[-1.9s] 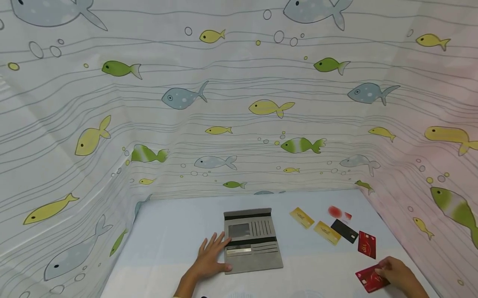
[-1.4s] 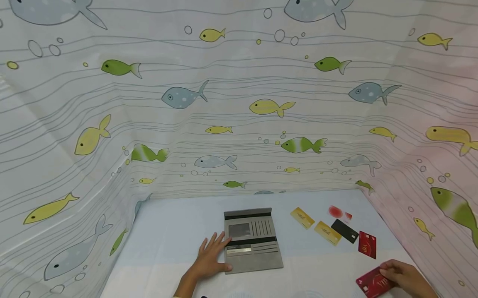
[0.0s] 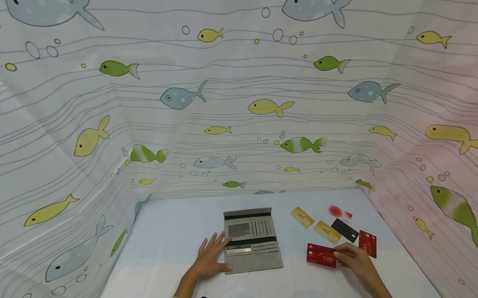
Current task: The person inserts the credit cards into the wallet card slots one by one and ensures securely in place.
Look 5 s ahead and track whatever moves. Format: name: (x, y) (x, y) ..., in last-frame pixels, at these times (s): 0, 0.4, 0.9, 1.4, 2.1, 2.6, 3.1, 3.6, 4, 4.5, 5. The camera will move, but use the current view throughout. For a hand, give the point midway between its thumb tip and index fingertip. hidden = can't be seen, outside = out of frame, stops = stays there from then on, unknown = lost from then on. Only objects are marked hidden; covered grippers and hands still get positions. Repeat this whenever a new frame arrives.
red VIP card: (322, 256) (309, 249) (292, 245) (277, 243) (264, 244) (257, 245) (250, 245) (242, 241) (242, 242) (240, 243) (239, 246)
right hand: (331, 253) (318, 246) (300, 241) (283, 239) (272, 240) (264, 240) (257, 241) (250, 241) (249, 243) (248, 243) (244, 243)

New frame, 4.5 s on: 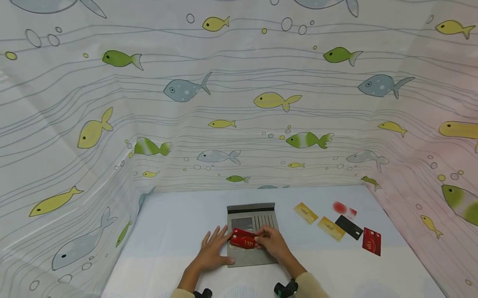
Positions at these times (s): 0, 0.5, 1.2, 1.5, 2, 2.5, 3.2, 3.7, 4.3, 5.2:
red VIP card: (243, 238) (242, 242) (242, 244) (242, 245) stops
right hand: (251, 238) (247, 238) (246, 242) (247, 243) (246, 245) (246, 244) (244, 245) (244, 248) (244, 248) (280, 239)

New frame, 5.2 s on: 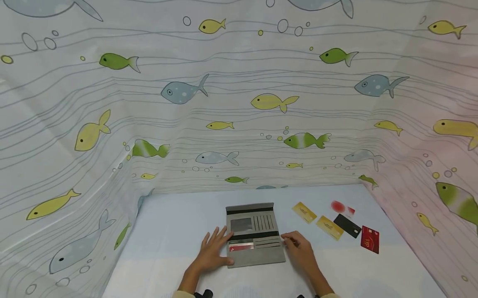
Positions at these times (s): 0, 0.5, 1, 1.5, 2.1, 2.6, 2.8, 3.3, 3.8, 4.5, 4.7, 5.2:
red VIP card: (370, 239) (370, 239) (370, 239) (371, 241) (375, 242) (376, 241) (376, 241) (377, 248) (358, 241) (308, 231) (297, 232) (280, 231)
right hand: (279, 238) (331, 238) (376, 249) (376, 256) (380, 258) (380, 257) (385, 257) (394, 253) (373, 244) (317, 232) (305, 230) (288, 231)

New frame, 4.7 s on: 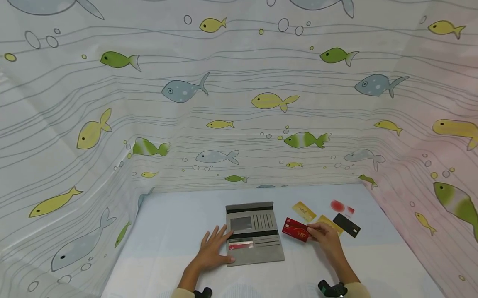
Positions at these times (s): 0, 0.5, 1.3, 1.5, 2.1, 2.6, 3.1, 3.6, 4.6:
red VIP card: (297, 230) (280, 230) (269, 226) (267, 225) (267, 230) (267, 233) (267, 231) (267, 234) (267, 235)
right hand: (305, 228) (287, 229) (277, 227) (275, 227) (271, 226) (270, 227) (269, 227) (270, 231) (269, 236)

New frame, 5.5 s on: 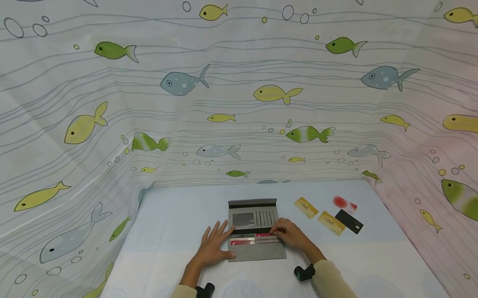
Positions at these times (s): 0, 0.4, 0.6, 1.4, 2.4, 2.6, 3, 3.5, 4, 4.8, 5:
black card: (349, 221) (349, 221) (349, 221) (349, 221) (351, 223) (353, 223) (359, 225) (356, 227) (325, 227) (312, 228) (311, 228)
right hand: (268, 235) (268, 235) (268, 234) (320, 220) (357, 229) (360, 228) (371, 229) (367, 231) (334, 228) (321, 225) (319, 225)

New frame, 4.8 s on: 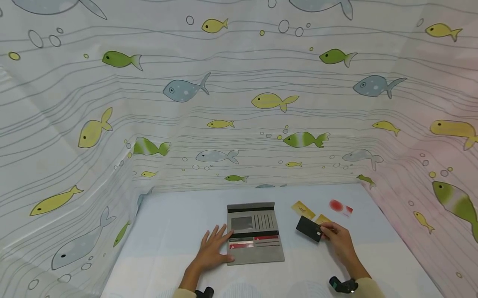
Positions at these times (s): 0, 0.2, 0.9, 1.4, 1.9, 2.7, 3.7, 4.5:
black card: (309, 229) (308, 229) (299, 229) (293, 231) (286, 231) (272, 228) (267, 234) (267, 236)
right hand: (317, 227) (316, 227) (307, 227) (300, 228) (293, 228) (280, 226) (271, 230) (270, 232)

